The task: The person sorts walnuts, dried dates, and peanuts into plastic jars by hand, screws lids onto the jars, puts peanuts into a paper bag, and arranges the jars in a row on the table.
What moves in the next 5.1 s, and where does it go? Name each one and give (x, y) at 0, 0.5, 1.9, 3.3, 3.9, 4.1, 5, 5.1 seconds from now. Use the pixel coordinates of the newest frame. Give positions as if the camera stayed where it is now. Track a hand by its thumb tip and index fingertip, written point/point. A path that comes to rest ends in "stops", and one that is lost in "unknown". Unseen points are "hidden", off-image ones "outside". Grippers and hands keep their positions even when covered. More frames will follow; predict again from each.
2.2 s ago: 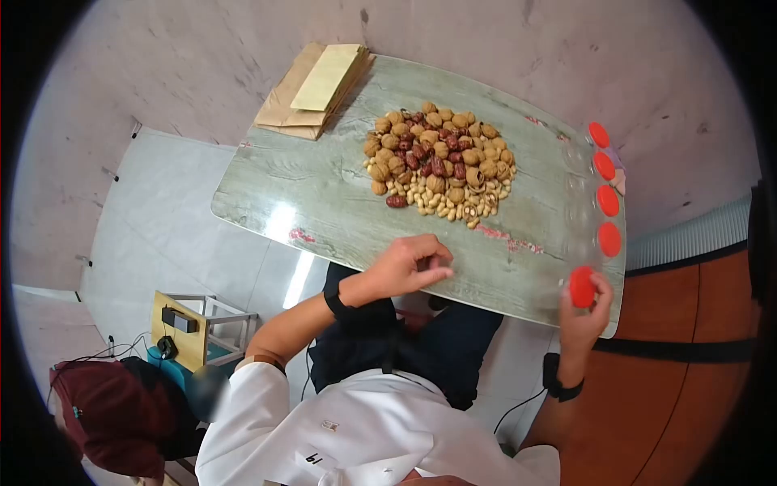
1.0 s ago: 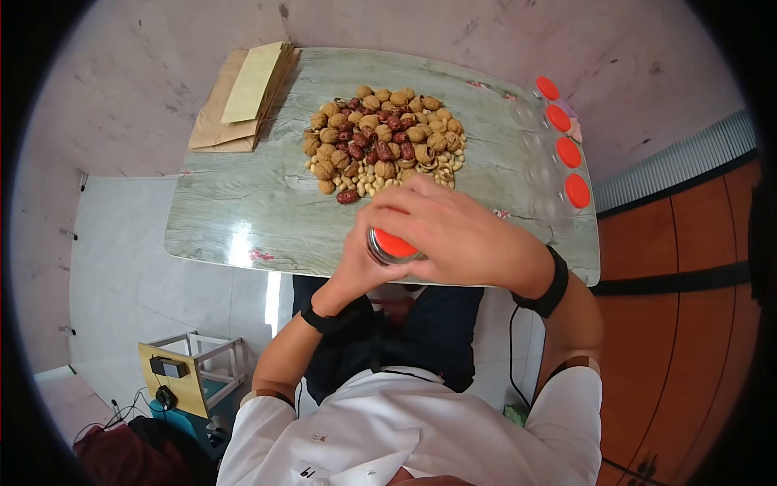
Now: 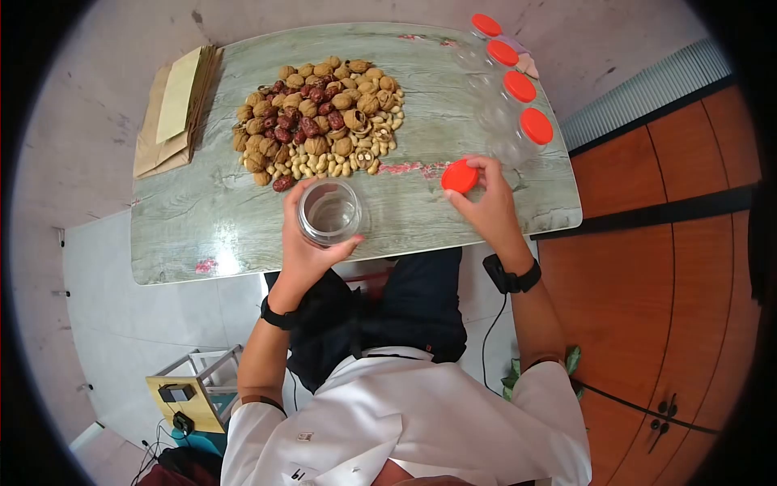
red jar lid: (460, 177) (458, 175) hidden (375, 214) stops
cracked walnut: (354, 119) (354, 119) (354, 119) (349, 205) stops
walnut shell piece: hidden hidden hidden hidden hidden (371, 107) (353, 119) (339, 138)
right hand: (448, 194)/(468, 162) (453, 185)/(462, 150) (375, 117)/(372, 92) (368, 101)/(367, 72) (369, 101)/(370, 76) (377, 136)/(371, 109) (364, 130)/(361, 117) (355, 147)/(347, 129)

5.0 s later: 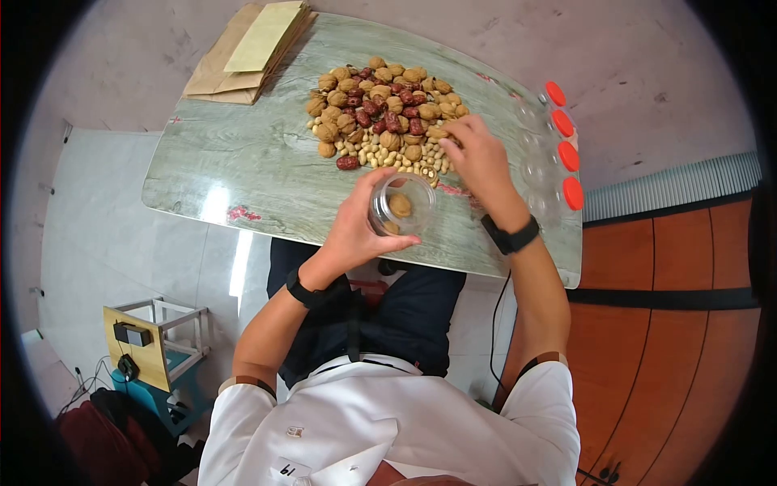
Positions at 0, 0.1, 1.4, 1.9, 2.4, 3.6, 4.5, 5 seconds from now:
right hand: (443, 147)/(445, 134) (449, 158)/(449, 140) (434, 176)/(438, 164) (428, 162)/(435, 143) (410, 141)/(424, 137) (450, 130)/(445, 100) (447, 97)/(450, 91) (429, 197)/(422, 178)

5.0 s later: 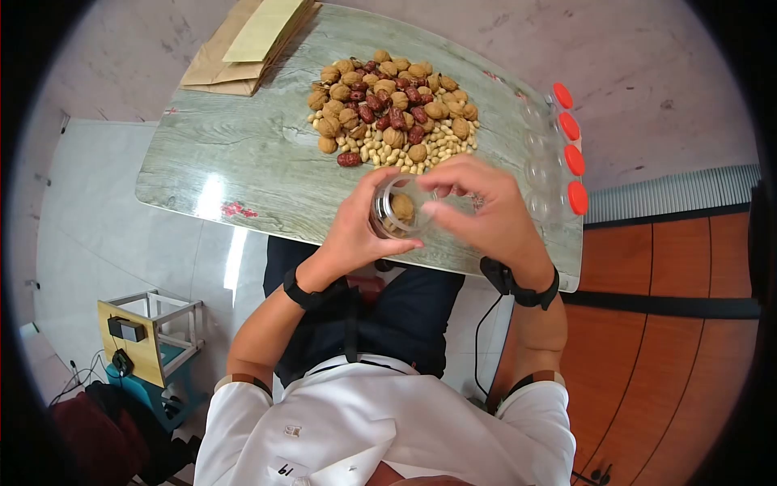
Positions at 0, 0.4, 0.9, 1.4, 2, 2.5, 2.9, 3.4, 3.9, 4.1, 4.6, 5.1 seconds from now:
cracked walnut: hidden (449, 83) (449, 83) (449, 83) (449, 83) (446, 82) (448, 86) (449, 87) (457, 146) (412, 207) (401, 205) (398, 205)
right hand: (436, 200)/(429, 180) (448, 121)/(446, 104) (464, 114)/(460, 99) (465, 116)/(473, 103) (467, 148)/(466, 125) (445, 83)/(446, 68) (444, 89)/(446, 80) (446, 93)/(450, 85) (463, 163)/(457, 139) (432, 221)/(429, 199) (455, 98)/(456, 80) (443, 86)/(443, 74)

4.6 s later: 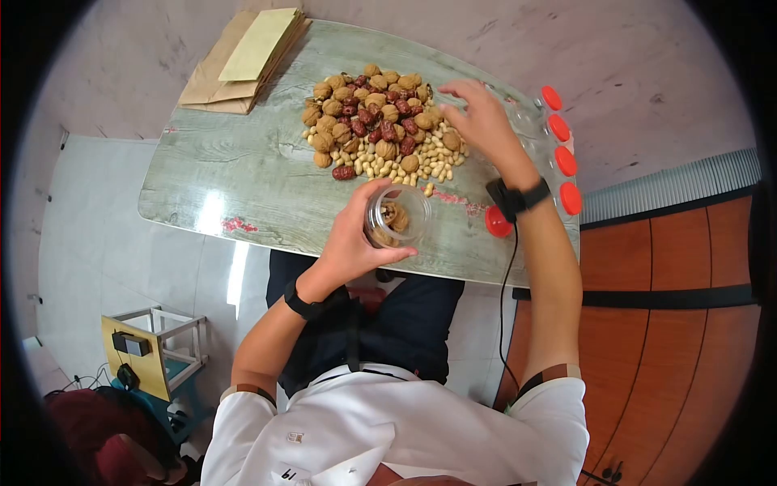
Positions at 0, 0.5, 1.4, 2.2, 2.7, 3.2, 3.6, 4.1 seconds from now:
walnut half: hidden hidden hidden (348, 147) (380, 150) (399, 230) stops
left hand: (413, 256)/(387, 179) (414, 257)/(388, 179) (414, 254)/(381, 171) (348, 150)/(350, 142) (375, 162)/(376, 145) (325, 128)/(324, 113) (310, 104)/(305, 90) (315, 103)/(311, 79)
right hand: (443, 108)/(443, 90) (433, 96)/(432, 84) (404, 248)/(435, 168) (379, 248)/(442, 179) (380, 248)/(432, 180) stops

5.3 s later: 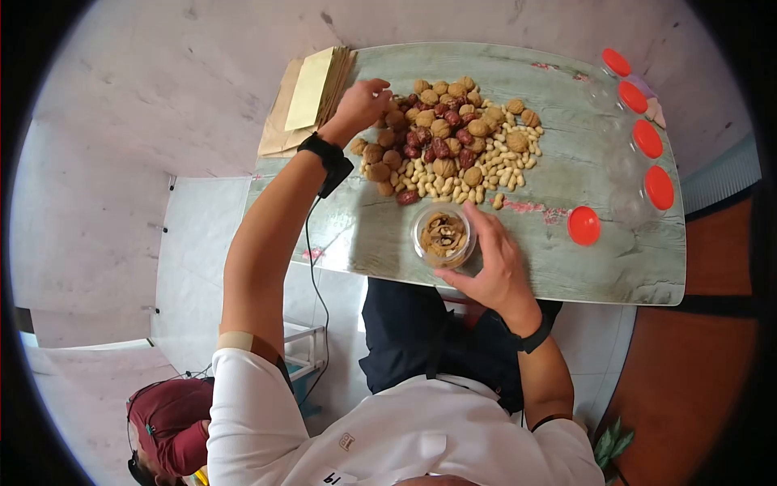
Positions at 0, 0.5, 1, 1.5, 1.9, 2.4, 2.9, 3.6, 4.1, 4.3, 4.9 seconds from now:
dark walnut fragment: hidden (400, 94) (401, 87) (436, 239) hidden hidden hidden hidden hidden hidden hidden
tan walnut: hidden hidden hidden hidden hidden (381, 118) (360, 103) (436, 238) (439, 247) stops
left hand: (389, 94)/(385, 86) (400, 100)/(397, 89) (403, 93)/(407, 82) (418, 233)/(441, 230) (376, 133)/(388, 125) (370, 118)/(372, 97) (366, 105)/(362, 97) (434, 253)/(434, 228) (366, 133)/(368, 109) (369, 134)/(373, 112) (379, 114)/(392, 105)

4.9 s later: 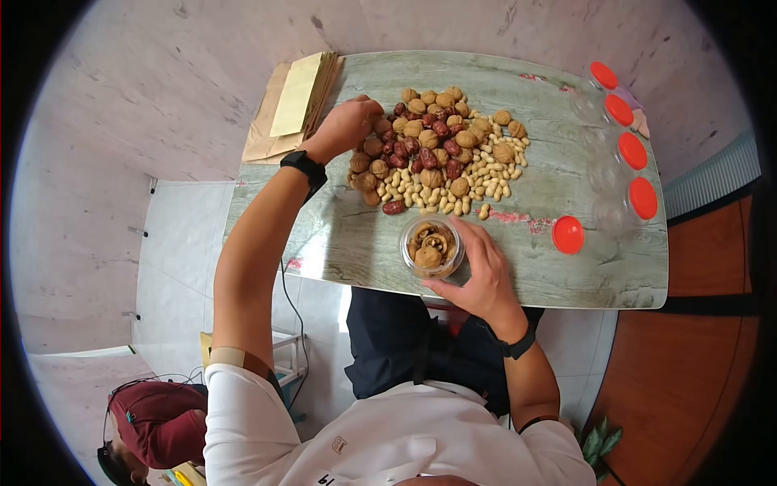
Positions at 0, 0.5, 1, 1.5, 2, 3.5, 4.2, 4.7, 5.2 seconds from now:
clear plastic jar: (431, 247) (432, 246) (434, 248) (431, 247) (431, 246) (417, 259) (425, 250) stops
tan walnut: (427, 258) (428, 257) (427, 258) (424, 259) (425, 258) (413, 272) stops
tan walnut: (380, 122) (389, 155) (445, 249) (446, 245) (447, 245) (430, 253) (436, 245) (433, 245) (432, 241)
tan walnut: (516, 129) (516, 129) (516, 129) (516, 129) (516, 129) (516, 129) (517, 128) (493, 102) (439, 255)
left hand: (367, 123)/(379, 114) (377, 148)/(388, 143) (414, 233)/(418, 210) (350, 133)/(354, 114) (355, 147)/(359, 131) (440, 296)/(388, 209) (445, 283)/(404, 213) stops
right hand: (427, 281)/(456, 214) (427, 280)/(453, 217) (426, 280)/(454, 217) (427, 281)/(454, 216) (426, 281)/(455, 216) (444, 283)/(448, 226) (510, 126)/(496, 106) (492, 116)/(482, 98) (437, 251)/(415, 229)

